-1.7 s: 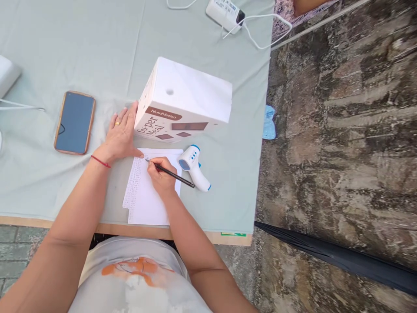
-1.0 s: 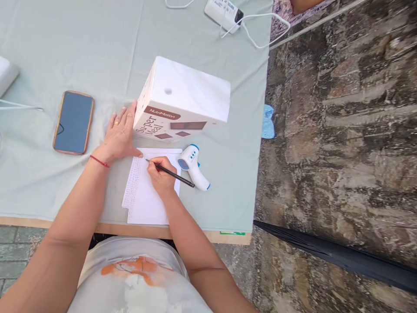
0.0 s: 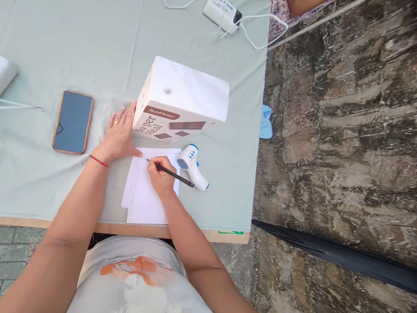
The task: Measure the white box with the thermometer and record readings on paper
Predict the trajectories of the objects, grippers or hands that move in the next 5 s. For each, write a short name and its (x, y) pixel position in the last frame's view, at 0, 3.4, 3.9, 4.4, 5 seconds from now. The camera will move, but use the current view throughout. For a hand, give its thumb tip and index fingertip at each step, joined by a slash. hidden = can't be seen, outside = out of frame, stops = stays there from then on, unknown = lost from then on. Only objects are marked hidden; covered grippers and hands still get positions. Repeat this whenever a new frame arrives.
white Super Meal box: (180, 101) hidden (168, 88) (177, 100) (182, 100)
white and blue infrared thermometer: (193, 168) (181, 158) (196, 175) (195, 168) (195, 168)
black pen: (171, 173) (150, 182) (150, 182) (150, 182) (186, 170)
right hand: (151, 163)/(150, 165) (162, 161)/(164, 159) (173, 182)/(176, 175) (173, 169)/(169, 159) (159, 161)/(160, 160)

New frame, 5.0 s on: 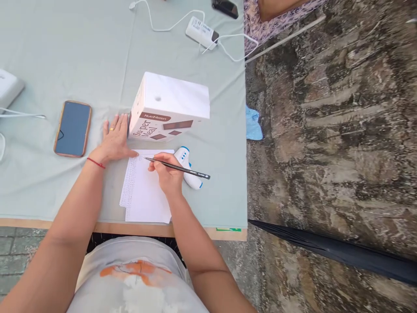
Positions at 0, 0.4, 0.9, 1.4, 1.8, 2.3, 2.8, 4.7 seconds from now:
white Super Meal box: (169, 107) (169, 107) (169, 107) (169, 107) (169, 107) (169, 107) (169, 107) (158, 95)
black pen: (178, 168) (168, 172) (164, 172) (165, 172) (165, 172) (166, 172) (168, 173) (136, 185)
left hand: (138, 156)/(130, 112) (139, 160)/(132, 115) (139, 161)/(133, 115) (138, 160)/(132, 116) (138, 160)/(132, 115) (139, 161)/(133, 116) (138, 161)/(132, 115) (135, 122)/(130, 108)
right hand: (154, 161)/(155, 161) (146, 165)/(147, 168) (144, 165)/(145, 167) (145, 164)/(145, 167) stops

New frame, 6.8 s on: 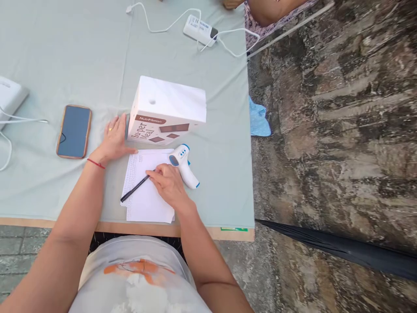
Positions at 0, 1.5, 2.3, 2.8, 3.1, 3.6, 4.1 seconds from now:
black pen: (136, 188) (164, 176) (165, 176) (167, 176) (166, 176) (167, 176) (147, 183)
left hand: (139, 155)/(130, 115) (141, 161)/(132, 117) (141, 162)/(133, 117) (140, 161)/(133, 116) (140, 161)/(133, 117) (141, 160)/(133, 117) (142, 138)/(134, 109)
right hand: (154, 176)/(147, 174) (144, 167)/(144, 171) (145, 167)/(144, 170) (146, 167)/(145, 170) (145, 167)/(145, 170) (147, 167)/(146, 170) (160, 172)/(151, 165)

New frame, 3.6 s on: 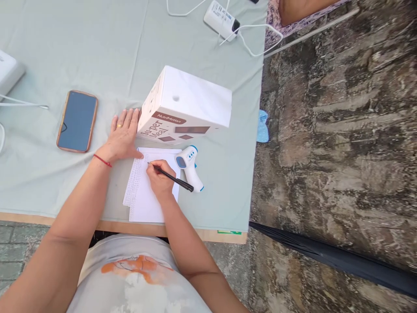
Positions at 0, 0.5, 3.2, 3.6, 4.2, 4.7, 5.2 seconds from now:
black pen: (171, 177) (149, 181) (145, 178) (145, 181) (178, 174) (169, 178) (168, 178)
left hand: (144, 157)/(140, 110) (149, 134)/(143, 101) unknown
right hand: (151, 165)/(150, 168) (164, 172)/(155, 163) (182, 172)/(189, 160) (165, 172)/(157, 166) (155, 165)/(155, 164) (150, 167)/(148, 169) (150, 168)/(148, 169)

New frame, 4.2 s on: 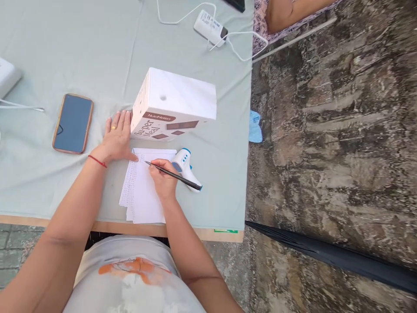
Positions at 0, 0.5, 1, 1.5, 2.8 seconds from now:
black pen: (174, 175) (165, 179) stops
right hand: (150, 166)/(151, 165) (146, 168)/(144, 170) (146, 168)/(144, 170) (147, 169)/(145, 171) (149, 170)/(147, 172)

